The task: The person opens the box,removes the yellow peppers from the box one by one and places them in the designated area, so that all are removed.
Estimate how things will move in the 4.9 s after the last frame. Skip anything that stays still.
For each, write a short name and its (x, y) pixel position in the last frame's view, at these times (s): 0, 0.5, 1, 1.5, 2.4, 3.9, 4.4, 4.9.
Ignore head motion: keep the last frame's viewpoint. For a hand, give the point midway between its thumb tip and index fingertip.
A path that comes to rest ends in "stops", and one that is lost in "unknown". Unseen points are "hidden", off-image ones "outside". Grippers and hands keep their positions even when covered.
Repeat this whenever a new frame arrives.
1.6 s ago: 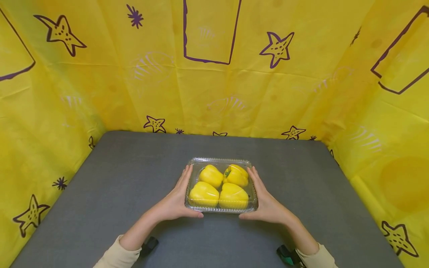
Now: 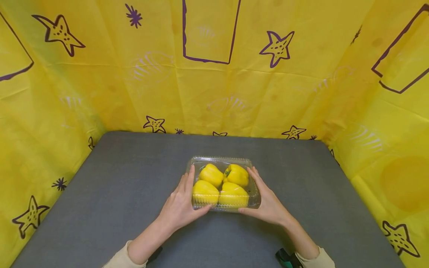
left hand: (199, 188) (198, 189) (197, 189) (195, 191) (191, 191) (187, 185) (187, 184) (194, 183)

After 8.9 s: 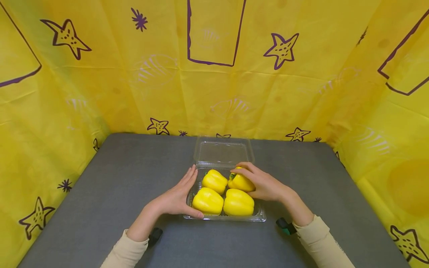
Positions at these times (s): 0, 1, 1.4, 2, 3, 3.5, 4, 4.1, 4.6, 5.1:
yellow bell pepper: (242, 180) (249, 169) (257, 163) (264, 160) (270, 156) (268, 156) (266, 154) stops
right hand: (236, 184) (247, 168) (255, 162) (262, 159) (268, 155) (267, 155) (264, 154) stops

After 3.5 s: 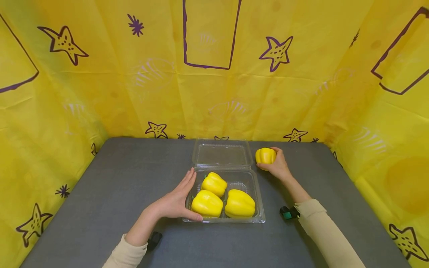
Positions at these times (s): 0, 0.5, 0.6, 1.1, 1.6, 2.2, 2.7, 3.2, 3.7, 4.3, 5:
right hand: (265, 156) (262, 155) (261, 155) (259, 157) (261, 157) (265, 155) (251, 161) (239, 178) (233, 193) (230, 201) (228, 206)

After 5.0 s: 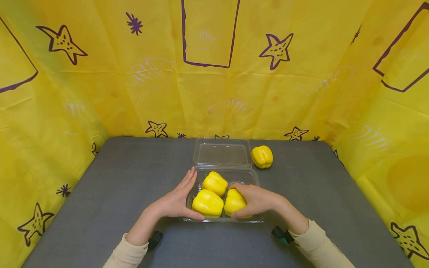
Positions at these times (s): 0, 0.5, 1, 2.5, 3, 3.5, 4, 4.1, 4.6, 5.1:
yellow bell pepper: (239, 203) (238, 203) (238, 201) (250, 180) (260, 171) (271, 165) (281, 163) (283, 162) (286, 160) (287, 158)
right hand: (228, 205) (227, 205) (228, 204) (244, 181) (256, 170) (267, 164) (279, 158) (281, 158) (285, 155) (286, 152)

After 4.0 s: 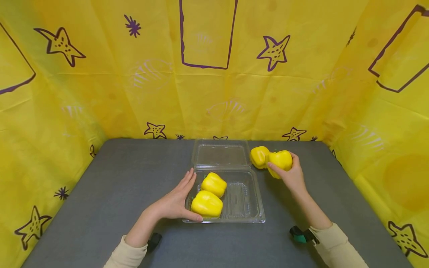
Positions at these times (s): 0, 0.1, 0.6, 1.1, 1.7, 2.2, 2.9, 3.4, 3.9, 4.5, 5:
right hand: (277, 159) (279, 158) (283, 155) (285, 153) (284, 153) (282, 154) (281, 154) (284, 151) (282, 148) (257, 154) (239, 165)

